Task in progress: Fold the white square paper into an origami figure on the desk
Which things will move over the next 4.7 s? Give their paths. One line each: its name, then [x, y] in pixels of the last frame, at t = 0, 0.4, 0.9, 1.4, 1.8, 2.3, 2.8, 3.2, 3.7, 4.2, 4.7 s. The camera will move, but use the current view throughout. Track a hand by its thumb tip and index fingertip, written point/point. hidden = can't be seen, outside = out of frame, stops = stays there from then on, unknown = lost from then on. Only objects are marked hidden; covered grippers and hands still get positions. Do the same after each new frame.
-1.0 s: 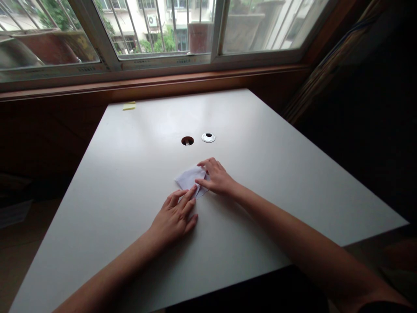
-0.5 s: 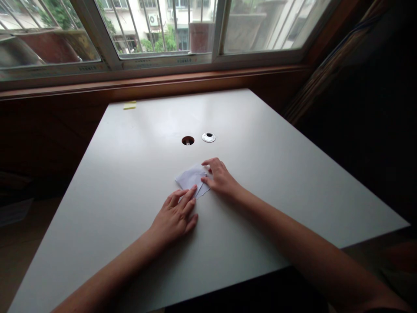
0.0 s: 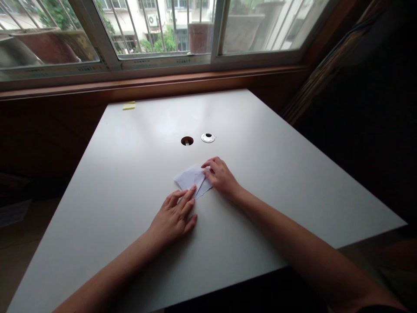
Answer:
left hand: [195, 216]/[196, 202] [196, 216]/[197, 202] [196, 216]/[196, 202] [195, 222]/[196, 203] [178, 209]/[189, 201] stops
right hand: [205, 171]/[203, 168] [198, 173]/[202, 174] [198, 174]/[201, 174] [198, 174]/[202, 173] [198, 175]/[201, 174] [198, 175]/[202, 174] [194, 181]/[200, 175] [198, 179]/[201, 178] [204, 190]/[202, 188] [203, 186]/[203, 188] [197, 179]/[202, 179]

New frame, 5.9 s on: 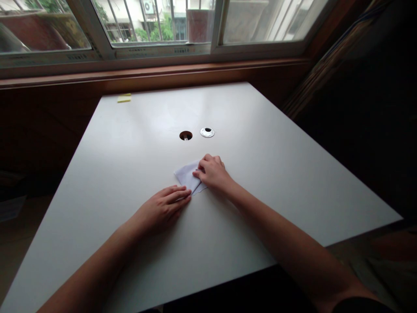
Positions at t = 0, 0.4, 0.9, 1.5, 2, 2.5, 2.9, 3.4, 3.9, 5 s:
right hand: [194, 172]/[199, 172] [194, 173]/[198, 172] [193, 173]/[198, 171] [194, 172]/[199, 170] [198, 168]/[200, 165] [207, 173]/[210, 170] [213, 167]/[213, 165] [199, 183]/[195, 175] [204, 185]/[196, 173] [211, 180]/[205, 172]

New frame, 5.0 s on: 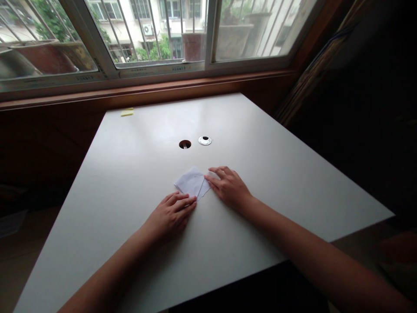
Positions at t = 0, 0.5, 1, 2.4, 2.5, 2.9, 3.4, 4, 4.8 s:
white folded origami paper: [194, 183] [194, 185] [193, 191] [193, 205] [193, 205] [195, 203] [195, 202] [197, 200] [198, 196]
left hand: [187, 217]/[198, 205] [191, 216]/[205, 206] [182, 204]/[189, 195] [188, 208]/[189, 205] [186, 205]/[190, 199] [188, 209]/[196, 200] [188, 210]/[195, 201] [188, 210]/[196, 203] [186, 208]/[198, 200]
right hand: [210, 183]/[205, 177] [207, 192]/[199, 183] [207, 197]/[196, 191] [202, 210]/[200, 211] [202, 208]/[200, 209] [203, 207]/[200, 203] [206, 212]/[196, 205] [214, 214]/[205, 207] [217, 212]/[205, 204]

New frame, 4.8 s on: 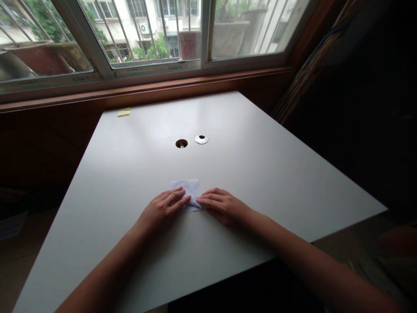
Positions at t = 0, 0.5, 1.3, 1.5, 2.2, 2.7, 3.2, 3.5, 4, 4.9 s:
left hand: [179, 206]/[190, 198] [179, 206]/[192, 198] [179, 207]/[191, 198] [181, 207]/[191, 198] [183, 205]/[191, 198] [183, 206]/[190, 198] [185, 211]/[191, 197] [186, 214]/[192, 198] [187, 213]/[194, 199] [176, 208]/[180, 205]
right hand: [208, 209]/[196, 202] [206, 211]/[195, 205] [208, 215]/[199, 213] [212, 215]/[201, 211] [207, 211]/[198, 208] [200, 215]/[190, 207] [201, 212]/[196, 210] [207, 204]/[204, 205] [204, 208]/[196, 201] [204, 207]/[196, 203]

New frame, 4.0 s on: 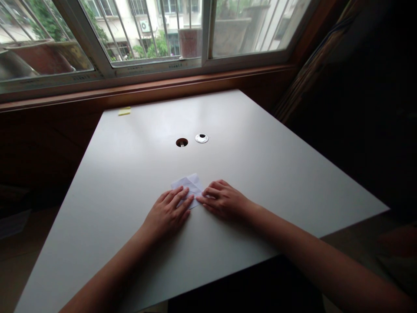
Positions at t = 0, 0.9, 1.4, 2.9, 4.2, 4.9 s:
white folded origami paper: [190, 190] [187, 193] [188, 190] [188, 194] [185, 198] [186, 197]
left hand: [188, 211]/[195, 197] [177, 207]/[181, 203] [182, 205]/[189, 193] [178, 201]/[184, 193] [178, 193]/[175, 195] [179, 203]/[189, 197]
right hand: [205, 207]/[197, 199] [205, 206]/[197, 201] [203, 211]/[194, 201] [204, 212]/[194, 209] [201, 223]/[191, 216] [203, 213]/[196, 212]

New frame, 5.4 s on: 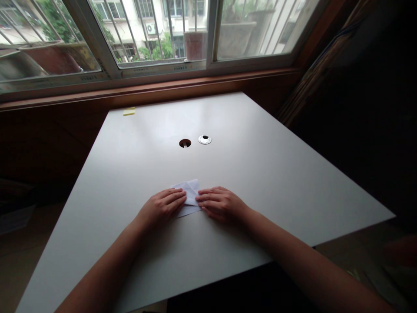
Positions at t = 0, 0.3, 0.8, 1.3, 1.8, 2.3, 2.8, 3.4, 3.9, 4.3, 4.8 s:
white folded origami paper: [189, 197] [190, 200] [194, 207] [194, 203] [196, 200] [200, 195] [202, 194] [195, 201] [184, 206] [185, 203] [204, 196]
left hand: [181, 206]/[190, 200] [181, 206]/[189, 201] [184, 210]/[195, 205] [181, 209]/[190, 205] [176, 203]/[182, 201] [168, 195]/[170, 185] [177, 196]/[176, 177] [183, 197]/[177, 174] [181, 193]/[176, 173] [188, 190]/[187, 169] [186, 208]/[194, 204]
right hand: [205, 209]/[198, 206] [204, 211]/[198, 203] [205, 209]/[199, 206] [207, 205]/[202, 203] [210, 203]/[205, 201] [215, 196]/[210, 192] [216, 188]/[215, 191] [206, 200]/[206, 200] [203, 198]/[199, 182] [204, 207]/[196, 208] [215, 212]/[208, 210]

